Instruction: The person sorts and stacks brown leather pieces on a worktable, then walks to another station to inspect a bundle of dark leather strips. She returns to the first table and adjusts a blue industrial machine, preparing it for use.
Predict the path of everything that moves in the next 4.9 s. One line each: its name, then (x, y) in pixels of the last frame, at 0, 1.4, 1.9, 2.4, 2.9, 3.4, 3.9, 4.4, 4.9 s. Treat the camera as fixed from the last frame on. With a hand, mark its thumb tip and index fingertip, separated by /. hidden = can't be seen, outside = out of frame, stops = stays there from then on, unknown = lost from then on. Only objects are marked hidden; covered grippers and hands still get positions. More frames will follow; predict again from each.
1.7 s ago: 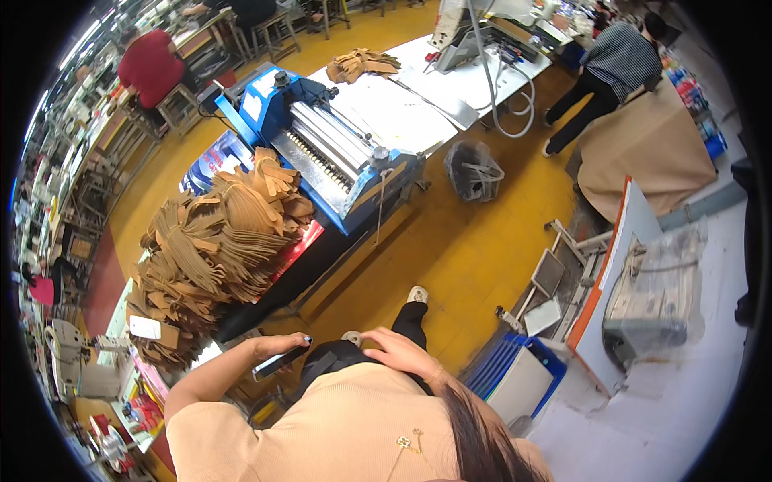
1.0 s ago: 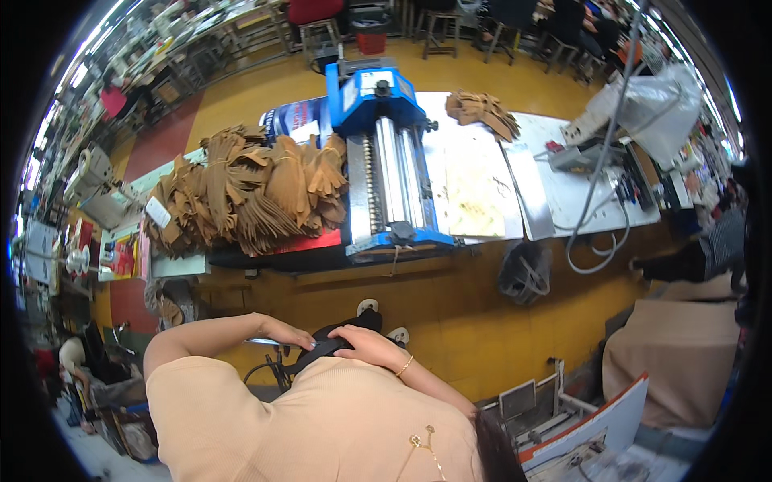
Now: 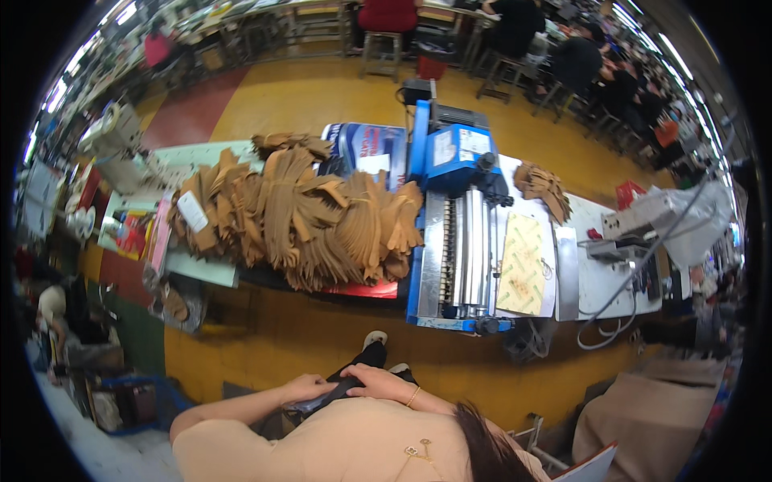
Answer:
left hand: (337, 386)/(326, 387) (355, 349)/(357, 332) (358, 382)/(385, 375) (357, 380)/(385, 367) (379, 389)/(404, 381) (363, 389)/(386, 383) (361, 396)/(386, 392) (362, 407)/(388, 400) (351, 442)/(394, 422)
right hand: (350, 393)/(344, 375) (450, 436)/(466, 421) (403, 453)/(430, 430) (410, 449)/(438, 428) (404, 456)/(428, 429) (405, 456)/(427, 429) (420, 451)/(441, 433) (427, 446)/(441, 433) (448, 439)/(456, 422)

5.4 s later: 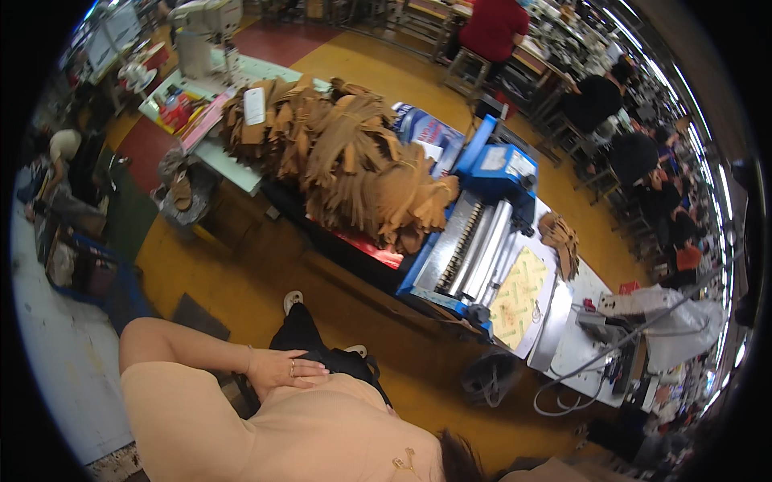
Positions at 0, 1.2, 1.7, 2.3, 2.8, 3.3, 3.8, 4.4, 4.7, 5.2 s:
pink notebook with papers: (205, 122) (205, 122) (205, 122) (205, 122) (224, 138) (223, 130) (179, 224) (163, 243) (178, 219) (190, 215)
brown insole stack with tag: (182, 190) (182, 190) (182, 190) (182, 190) (182, 190) (182, 190) (182, 190) (189, 191) (206, 200) (183, 201)
left hand: (267, 411)/(317, 388) (194, 308)/(207, 273) unknown
right hand: (407, 425)/(414, 403) (281, 282)/(272, 262) (210, 59)/(213, 54) (171, 75)/(159, 88) (186, 114)/(191, 112) (181, 121)/(187, 121) (199, 184)/(202, 183) (187, 201)/(191, 186) (207, 207)/(212, 195) (183, 209)/(186, 196)

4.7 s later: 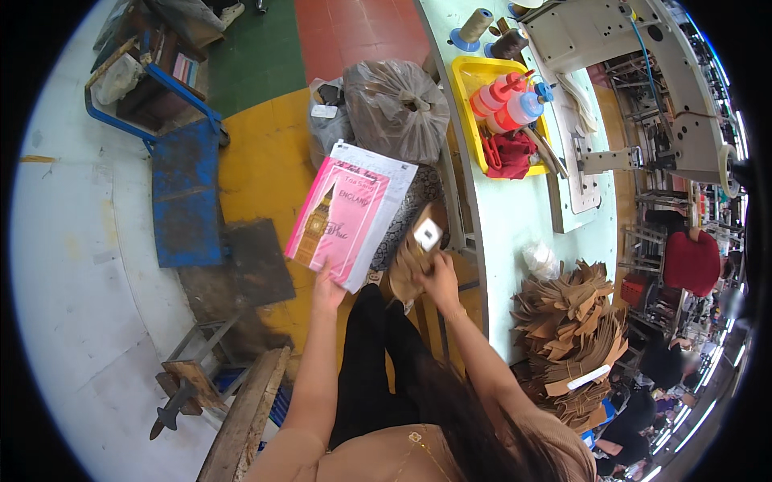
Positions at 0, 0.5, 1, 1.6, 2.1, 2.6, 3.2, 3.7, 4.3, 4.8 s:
pink notebook with papers: (350, 217) (362, 204) (390, 208) (390, 208) (390, 208) (390, 208) (390, 208) hidden hidden hidden
brown insole stack with tag: (415, 251) (383, 218) (370, 221) (370, 221) hidden hidden hidden hidden hidden hidden
small clear plastic bag: (540, 259) (540, 259) (540, 259) (515, 191) (476, 188) stops
large brown leather bunch with white tag: (564, 328) (564, 328) (564, 328) (564, 328) (565, 326) (559, 321) (554, 322) (559, 326) (558, 304) (544, 250)
left hand: (329, 256)/(336, 248) (372, 280)/(374, 284) (500, 267)/(522, 248) (536, 237)/(536, 205) (561, 248)/(537, 258) (560, 250)/(536, 264) (558, 245)/(533, 266) (575, 275)/(539, 272) (557, 261)/(539, 274) (526, 237)/(515, 238)
right hand: (415, 274)/(430, 260) (386, 263)/(401, 239) (431, 358)/(439, 341) (497, 402)/(499, 381) (585, 398)/(585, 394) (574, 369)/(585, 368) (560, 362)/(574, 362) (554, 374)/(565, 385) (558, 346)/(587, 336) (569, 290)/(579, 259)

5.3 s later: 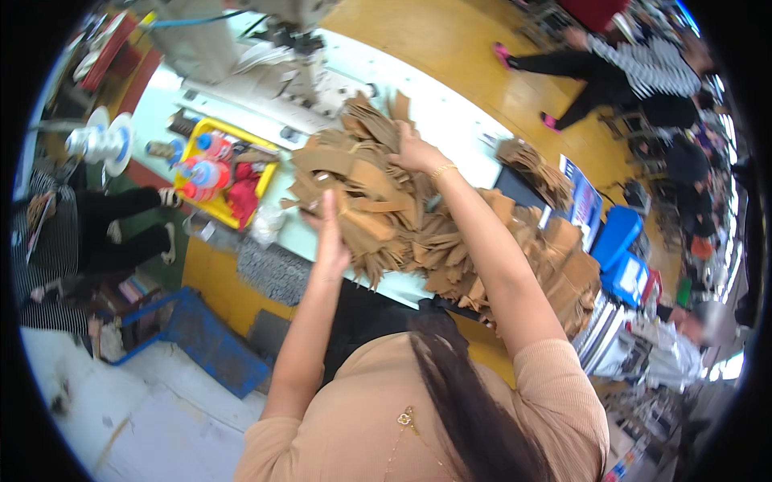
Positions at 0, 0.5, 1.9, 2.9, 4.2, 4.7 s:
large brown leather bunch with white tag: (359, 187) (360, 191) (378, 198) (372, 188) (391, 189) (391, 189)
brown leather strip bundle: (443, 247) (443, 247) (443, 247) (452, 230) (395, 239) (395, 239)
left hand: (326, 196)/(317, 200) (317, 211)/(328, 200) (365, 234)/(323, 222) (440, 138)/(438, 115) (430, 211)/(428, 166) (508, 266)/(476, 246)
right hand: (388, 159)/(402, 121) (447, 221)/(484, 203) (412, 134)/(417, 98) (442, 221)/(481, 200) (447, 126)/(471, 97) (579, 291)/(590, 288)

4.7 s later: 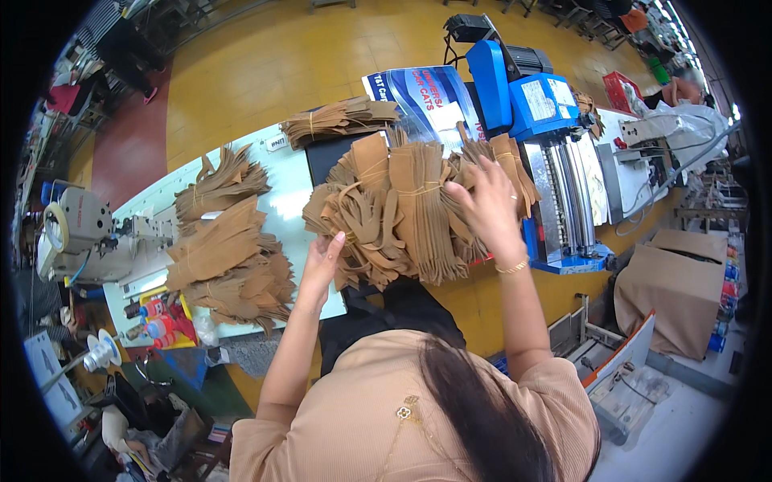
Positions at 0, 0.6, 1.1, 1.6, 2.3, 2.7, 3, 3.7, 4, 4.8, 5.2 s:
curved brown leather piece bundle: (362, 223) (352, 222) (248, 318) (210, 272) stops
long brown leather strip bundle: (425, 211) (406, 198) (270, 203) (199, 207) (204, 215) (204, 215) (204, 215) hidden hidden hidden hidden
wide banded brown leather strip bundle: hidden hidden hidden hidden (386, 184) (391, 178) (330, 187) (193, 220) (189, 223) (198, 225) (198, 225)
banded brown leather strap bundle: hidden hidden hidden hidden (347, 229) (346, 225) (300, 272) (230, 378) (242, 382) (308, 303) (304, 219)
left hand: (344, 232)/(330, 233) (383, 233)/(329, 227) (224, 331)/(223, 303) (210, 283)/(205, 298) (351, 209)/(316, 201) (354, 218)/(322, 214) (307, 264)/(288, 272) (220, 387)/(220, 370) (226, 390)/(228, 378) (300, 288)/(286, 292) (299, 207)/(262, 191)
right hand: (444, 184)/(473, 163) (405, 229)/(431, 171) (284, 250)/(250, 149) (198, 234)/(189, 209) (364, 188)/(386, 135) (369, 196)/(392, 127) (317, 225)/(311, 130) (186, 242)/(172, 208) (181, 239)/(169, 207) (331, 297)/(320, 267) (320, 201)/(314, 199)

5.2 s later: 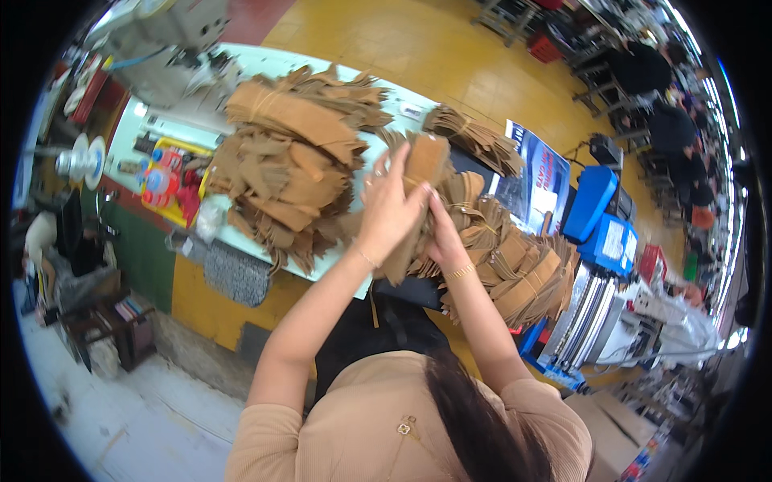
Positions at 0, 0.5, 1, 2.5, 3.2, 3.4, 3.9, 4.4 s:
banded brown leather strap bundle: (413, 199) (386, 153) (386, 156) (386, 156) (386, 156) (386, 156) (398, 153) (385, 160)
double bundle of brown leather strips: (458, 214) (458, 214) (441, 227) (343, 251) (353, 249) stops
left hand: (421, 187)/(398, 146) (394, 175)/(383, 146) (449, 181)/(417, 187) (323, 259)/(305, 262) (326, 261)/(301, 261) (327, 264)/(298, 263) (338, 266)/(298, 263) (338, 271)/(296, 264)
right hand: (427, 193)/(414, 185) (394, 188)/(402, 169) (522, 287)/(542, 293) (342, 247)/(350, 191) (350, 237)/(345, 190) (370, 169)/(400, 138) (399, 140)/(452, 129) (403, 193)/(388, 126)

